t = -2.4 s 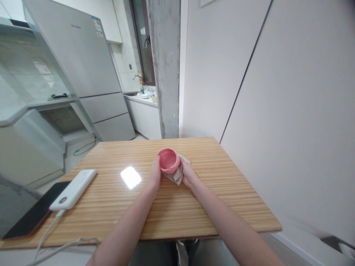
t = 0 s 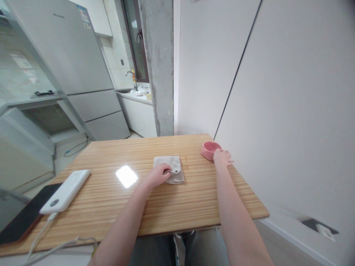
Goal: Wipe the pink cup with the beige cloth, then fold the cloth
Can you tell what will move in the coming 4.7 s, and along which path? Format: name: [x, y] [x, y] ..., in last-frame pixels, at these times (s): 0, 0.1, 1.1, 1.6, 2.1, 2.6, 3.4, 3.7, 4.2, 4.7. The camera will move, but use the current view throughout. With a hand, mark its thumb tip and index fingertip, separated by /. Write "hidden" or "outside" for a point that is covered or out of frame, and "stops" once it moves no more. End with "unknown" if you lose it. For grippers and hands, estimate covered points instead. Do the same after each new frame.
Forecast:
beige cloth: [170, 169] [170, 169] [166, 162] [165, 163] [166, 166] [164, 167] [165, 163] [165, 163] [203, 178] [224, 177]
left hand: [171, 173]/[174, 174] [171, 171]/[173, 173] [144, 163]/[142, 163] [142, 159]/[141, 162] [142, 165]/[143, 164] [145, 165]/[139, 164] [171, 166]/[176, 159] [177, 171]/[179, 164] [172, 162]/[170, 169] [174, 166]/[172, 172]
right hand: [219, 150]/[221, 149] [220, 147]/[226, 145] [186, 160]/[189, 156] [187, 159]/[186, 151] [189, 163]/[188, 158] [181, 160]/[183, 153] [179, 162]/[174, 153] [180, 157]/[178, 150] [194, 172]/[199, 167] [215, 169]/[217, 164]

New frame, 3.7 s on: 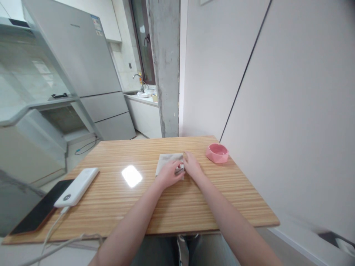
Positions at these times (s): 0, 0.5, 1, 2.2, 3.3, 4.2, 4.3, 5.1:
pink cup: [217, 153] [217, 153] [217, 153] [217, 153] [154, 154] [118, 159] stops
beige cloth: [170, 164] [208, 181] [230, 180] [232, 180] [232, 180] [229, 180] [229, 180] [97, 195]
left hand: [182, 172]/[184, 165] [177, 163]/[175, 170] [178, 167]/[176, 173] [175, 172]/[175, 170] [156, 165]/[153, 165] [129, 163]/[123, 160] [131, 159]/[125, 153] [107, 199]/[111, 194]
right hand: [185, 158]/[183, 151] [199, 174]/[204, 169] [221, 172]/[223, 167] [177, 165]/[169, 160] [170, 164]/[169, 153] [232, 176]/[229, 168] [237, 181]/[237, 174] [176, 182]/[173, 179]

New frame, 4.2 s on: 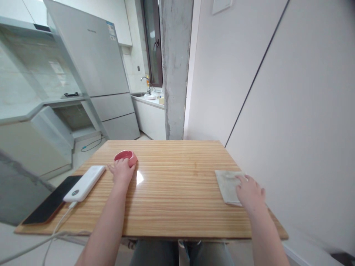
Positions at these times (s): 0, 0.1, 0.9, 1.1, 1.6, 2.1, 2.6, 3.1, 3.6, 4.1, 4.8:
pink cup: [125, 158] [126, 160] [126, 160] [126, 160] [126, 160] [126, 160] [127, 158] [172, 163] [180, 169] [179, 172] [179, 172]
beige cloth: [235, 187] [235, 187] [105, 192] [104, 194] [104, 194] [104, 194] [104, 194] [104, 194] [104, 194] [110, 194] [189, 164]
left hand: [135, 162]/[130, 159] [138, 159]/[132, 152] [113, 197]/[117, 192] [142, 183]/[144, 178] [180, 172]/[184, 167] [179, 173]/[184, 166] [134, 160]/[131, 159] [175, 172]/[174, 172] [180, 178]/[183, 169] [106, 187]/[101, 182] [172, 151]/[170, 151]
right hand: [239, 183]/[236, 175] [244, 189]/[243, 182] [181, 185]/[178, 182] [181, 174]/[178, 168] [180, 169]/[177, 167] [180, 169]/[177, 166] [195, 159]/[194, 153] [186, 158]/[185, 153] [184, 163]/[180, 158] [185, 158]/[180, 158] [194, 158]/[192, 155]

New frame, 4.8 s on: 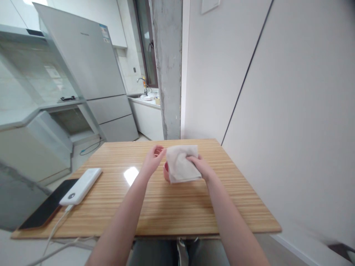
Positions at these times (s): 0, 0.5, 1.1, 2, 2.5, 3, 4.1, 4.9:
pink cup: [168, 172] [171, 168] [165, 160] [166, 159] [167, 158] [164, 159] [169, 159] [168, 158]
beige cloth: [183, 163] [177, 165] [171, 164] [173, 166] [176, 165] [174, 165] hidden [176, 167]
left hand: [167, 151]/[165, 151] [168, 165]/[171, 164] [163, 161]/[158, 153] [168, 162]/[158, 153] [170, 162]/[155, 152] [169, 161]/[158, 152] [172, 164]/[161, 152] [170, 164]/[159, 151]
right hand: [189, 157]/[187, 155] [172, 177]/[174, 175] [169, 172]/[168, 171] [171, 172]/[169, 170] stops

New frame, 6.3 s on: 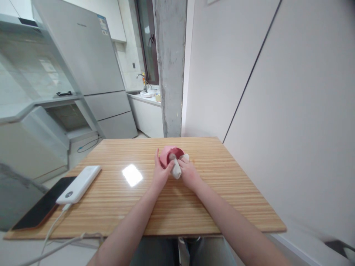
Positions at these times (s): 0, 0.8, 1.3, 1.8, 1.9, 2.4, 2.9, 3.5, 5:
pink cup: [171, 157] [170, 158] [169, 157] [171, 156] [172, 157] [170, 159] [170, 169] [172, 168] hidden
left hand: [172, 160]/[158, 150] [170, 161]/[163, 151] [171, 159]/[161, 150] [172, 159]/[162, 150] [173, 160]/[162, 150] [170, 160]/[163, 152] [168, 162]/[168, 156] [172, 158]/[173, 156] unknown
right hand: [174, 169]/[173, 169] [176, 170]/[173, 168] [175, 169]/[172, 166] [174, 168]/[171, 166] [174, 168]/[171, 166] [173, 172]/[170, 168] [181, 167]/[173, 156] [182, 167]/[177, 161] [173, 170]/[170, 163]

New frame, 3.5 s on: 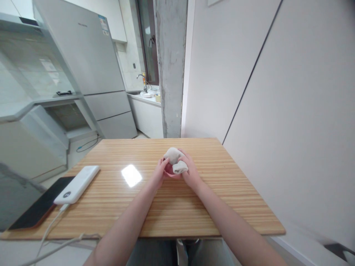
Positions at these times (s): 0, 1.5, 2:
pink cup: [171, 168] hidden [167, 156]
right hand: [181, 167]/[176, 162] [172, 171]/[168, 163] [173, 170]/[169, 164]

